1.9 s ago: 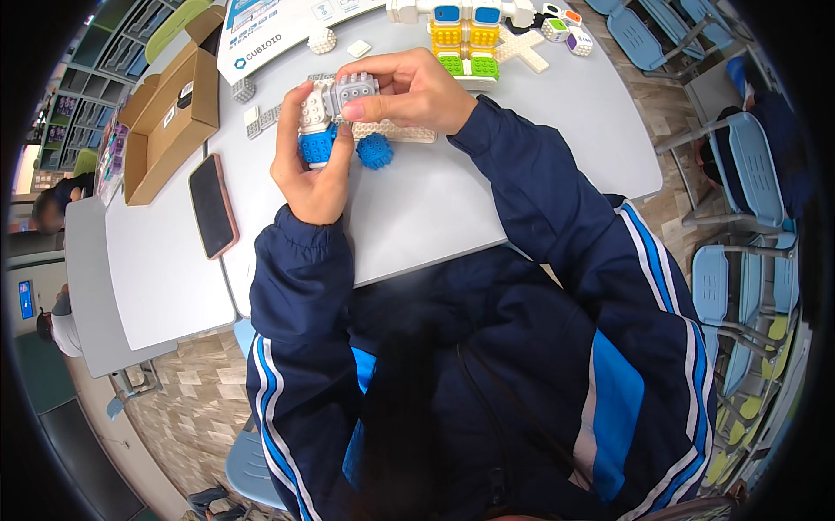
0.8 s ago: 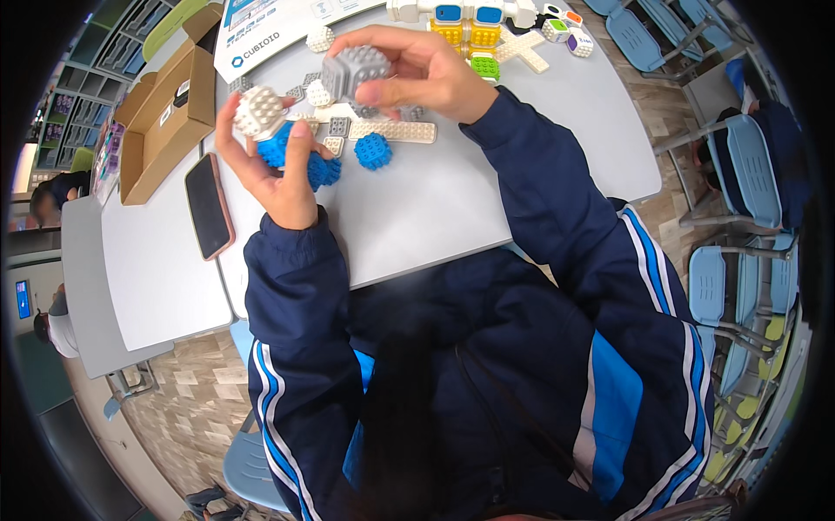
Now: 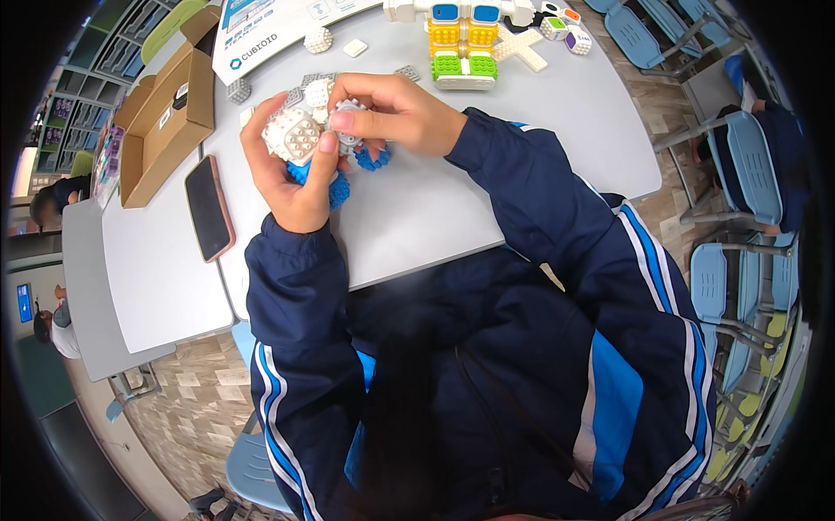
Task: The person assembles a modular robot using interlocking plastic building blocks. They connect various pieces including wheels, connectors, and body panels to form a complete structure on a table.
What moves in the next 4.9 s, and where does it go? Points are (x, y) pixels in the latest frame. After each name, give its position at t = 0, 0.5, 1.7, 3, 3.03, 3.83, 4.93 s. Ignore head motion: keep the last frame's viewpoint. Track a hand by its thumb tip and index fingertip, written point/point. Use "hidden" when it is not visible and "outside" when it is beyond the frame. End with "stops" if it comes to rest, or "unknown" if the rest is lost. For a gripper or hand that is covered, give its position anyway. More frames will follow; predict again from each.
white studded block: (292, 135) (297, 137) (266, 142) (327, 136) (326, 135) (349, 137) (367, 96)
blue studded block: (303, 169) (306, 171) (279, 167) (313, 164) (312, 162) (328, 172) (302, 147)
left hand: (331, 133)/(279, 98) (334, 134)/(286, 102) (321, 126)/(251, 107) (334, 144)/(260, 96) (335, 144)/(265, 93) (341, 155)/(327, 139) (324, 133)/(288, 109)
right hand: (335, 123)/(330, 125) (326, 105)/(336, 126) (379, 32)/(389, 62) (323, 158)/(317, 113) (323, 155)/(319, 113) (329, 126)/(339, 127) (331, 115)/(330, 88)

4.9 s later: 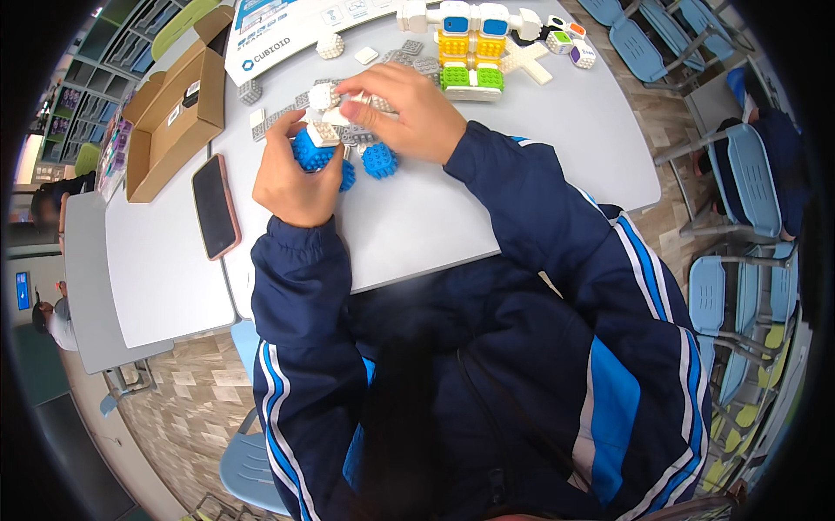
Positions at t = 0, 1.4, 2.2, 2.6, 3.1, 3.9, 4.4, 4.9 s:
white studded block: (378, 103) (394, 93) stops
blue studded block: (313, 150) (349, 169) (329, 135) (344, 139) (362, 153) (369, 160) (402, 87) (376, 121)
blue studded block: hidden hidden (309, 150) (311, 155) (346, 182) (355, 195) (310, 138) (339, 133)
small white connector plate: (322, 134) (352, 141) (360, 93) (361, 90) stops
small white connector plate: hidden hidden hidden (321, 150) (336, 163) (360, 182) (386, 91) (364, 126)
left hand: (334, 137)/(301, 112) (362, 159)/(349, 143) (332, 147)/(280, 113) (337, 141)/(295, 112) (356, 163)/(344, 152) (370, 185)/(354, 181) (343, 126)/(313, 120) (366, 144)/(342, 119)
right hand: (343, 120)/(343, 94) (346, 131)/(360, 130) (355, 109)/(342, 78) (334, 153)/(324, 126) (335, 153)/(350, 145) (345, 140)/(355, 156) (391, 47)/(383, 84) (357, 88)/(367, 109)

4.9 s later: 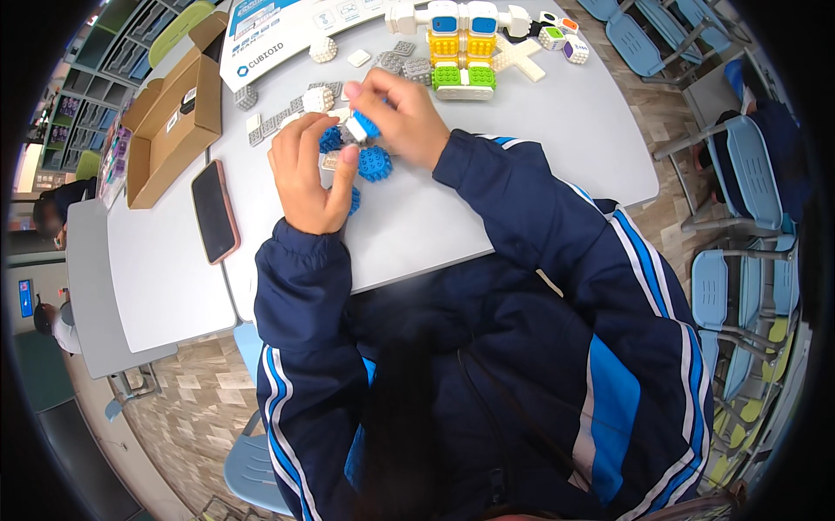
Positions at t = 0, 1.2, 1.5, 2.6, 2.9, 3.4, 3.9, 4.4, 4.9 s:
blue studded block: (367, 124) (350, 176) (350, 176) (342, 163) (346, 162) (342, 160) (344, 158) (344, 156) (376, 91)
small white connector plate: (355, 129) (333, 181) (333, 180) (322, 160) (327, 162) (325, 158) (325, 156) (325, 157) (294, 148)
left hand: (357, 147)/(333, 123) (346, 176)/(336, 172) (347, 177)/(334, 173) (330, 162)/(329, 154) (330, 165)/(341, 155) (322, 159)/(341, 146) (320, 154)/(341, 151) (317, 155)/(340, 145) (270, 149)/(306, 140)
right hand: (346, 93)/(357, 112) (339, 148)/(340, 162) (341, 144)/(340, 164) (333, 141)/(338, 145) (341, 132)/(344, 149) (337, 128)/(344, 148) (338, 122)/(346, 150) (338, 123)/(339, 146) (378, 56)/(361, 82)

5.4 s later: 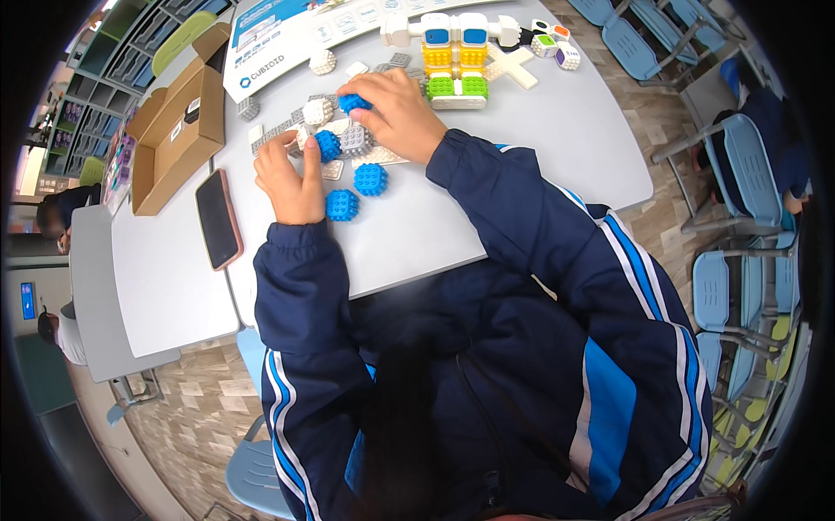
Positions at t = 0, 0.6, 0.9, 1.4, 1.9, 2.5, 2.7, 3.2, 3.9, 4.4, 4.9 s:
gray studded block: (355, 139) (355, 139) (355, 139) (323, 148) hidden hidden hidden (274, 159) stops
blue studded block: (354, 103) (323, 111) stops
blue studded block: (325, 146) (325, 146) (324, 153) (255, 189) stops
blue studded block: (370, 180) (370, 180) (370, 180) (356, 190) (309, 183) stops
blue studded block: (342, 204) (342, 204) (340, 205) hidden hidden hidden (282, 194) stops
white studded block: (297, 136) (297, 136) (297, 136) (297, 136) (297, 136) (276, 128) (266, 124) (321, 142) (332, 154) stops
long cream studded plate: (381, 155) (399, 164) (391, 161) (391, 161) (341, 167) (326, 147) stops
left hand: (314, 143)/(295, 134) (300, 147)/(288, 130) (354, 173)/(337, 129) (369, 177)/(369, 163) (289, 157)/(285, 143) (291, 135)/(267, 138) (279, 130)/(255, 129) (316, 150)/(306, 128) (318, 147)/(326, 132) (308, 153)/(319, 130) (306, 154)/(319, 129)
right hand: (355, 116)/(342, 96) (367, 89)/(354, 64) (367, 80)/(358, 63) (359, 99)/(346, 87) (349, 175)/(337, 149) (354, 132)/(343, 134) (339, 137)/(329, 128) (338, 174)/(320, 119) (342, 185)/(332, 140) (336, 176)/(320, 139) (339, 177)/(321, 142)

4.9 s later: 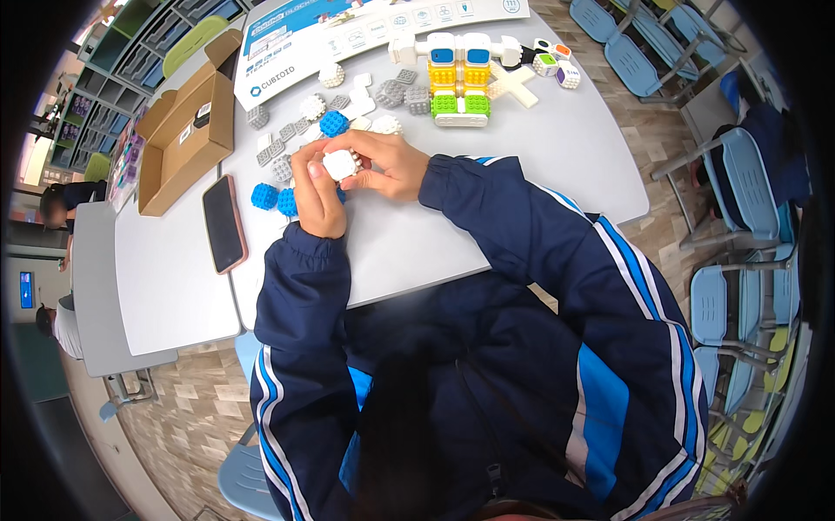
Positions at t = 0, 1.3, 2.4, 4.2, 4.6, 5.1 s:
white studded block: (341, 164) hidden hidden hidden (320, 166) (320, 166)
yellow and green block robot body: (459, 91) (459, 91) (457, 129) (420, 189) stops
white robot head with blue eyes and arms: (459, 53) (459, 53) (438, 89) (394, 159) (387, 153) (389, 148)
left hand: (313, 164)/(326, 141) (308, 158)/(303, 144) (370, 142)/(372, 125) (315, 147)/(313, 132) (394, 181)/(366, 158) (427, 186)/(392, 124)
right hand: (344, 188)/(328, 154) (358, 155)/(334, 134) (431, 106)/(435, 68) (382, 190)/(375, 140) (380, 170)/(377, 127) (372, 163)/(387, 128)

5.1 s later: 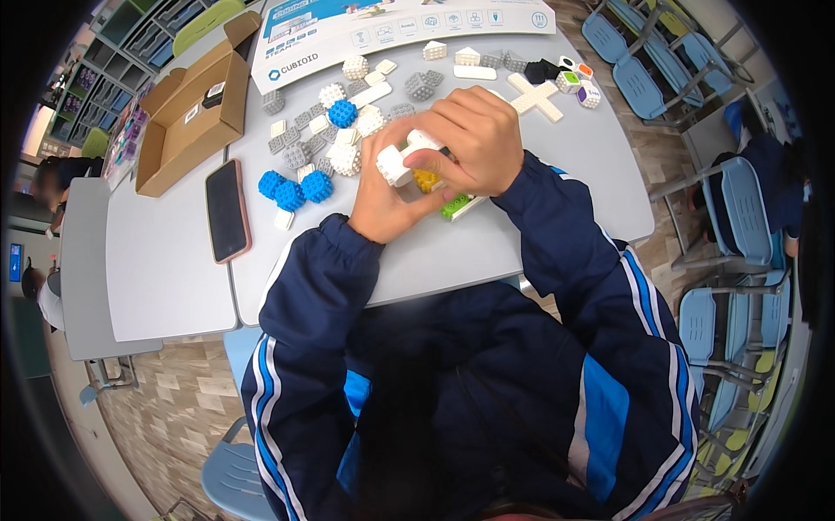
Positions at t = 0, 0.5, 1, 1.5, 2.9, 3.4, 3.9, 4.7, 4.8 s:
yellow and green block robot body: (441, 189) (444, 196) (443, 196) (446, 195) hidden (492, 97) stops
white robot head with blue eyes and arms: (421, 147) (417, 163) (412, 157) (417, 157) (440, 122) (450, 163) (413, 174) (414, 164) (414, 162)
left hand: (449, 190)/(422, 123) (454, 181)/(442, 144) (462, 186)/(430, 140) (461, 191)/(420, 138) (483, 112)/(470, 77) (471, 126)/(444, 77) (432, 181)/(409, 148) (425, 174)/(413, 163) (420, 173)/(409, 161)
right hand: (404, 161)/(420, 127) (403, 131)/(423, 139) (400, 121)/(407, 133) (403, 120)/(400, 134) (438, 88)/(448, 89) (448, 138)/(452, 130) (403, 143)/(416, 142) (408, 132)/(431, 149) (412, 129)/(432, 148)

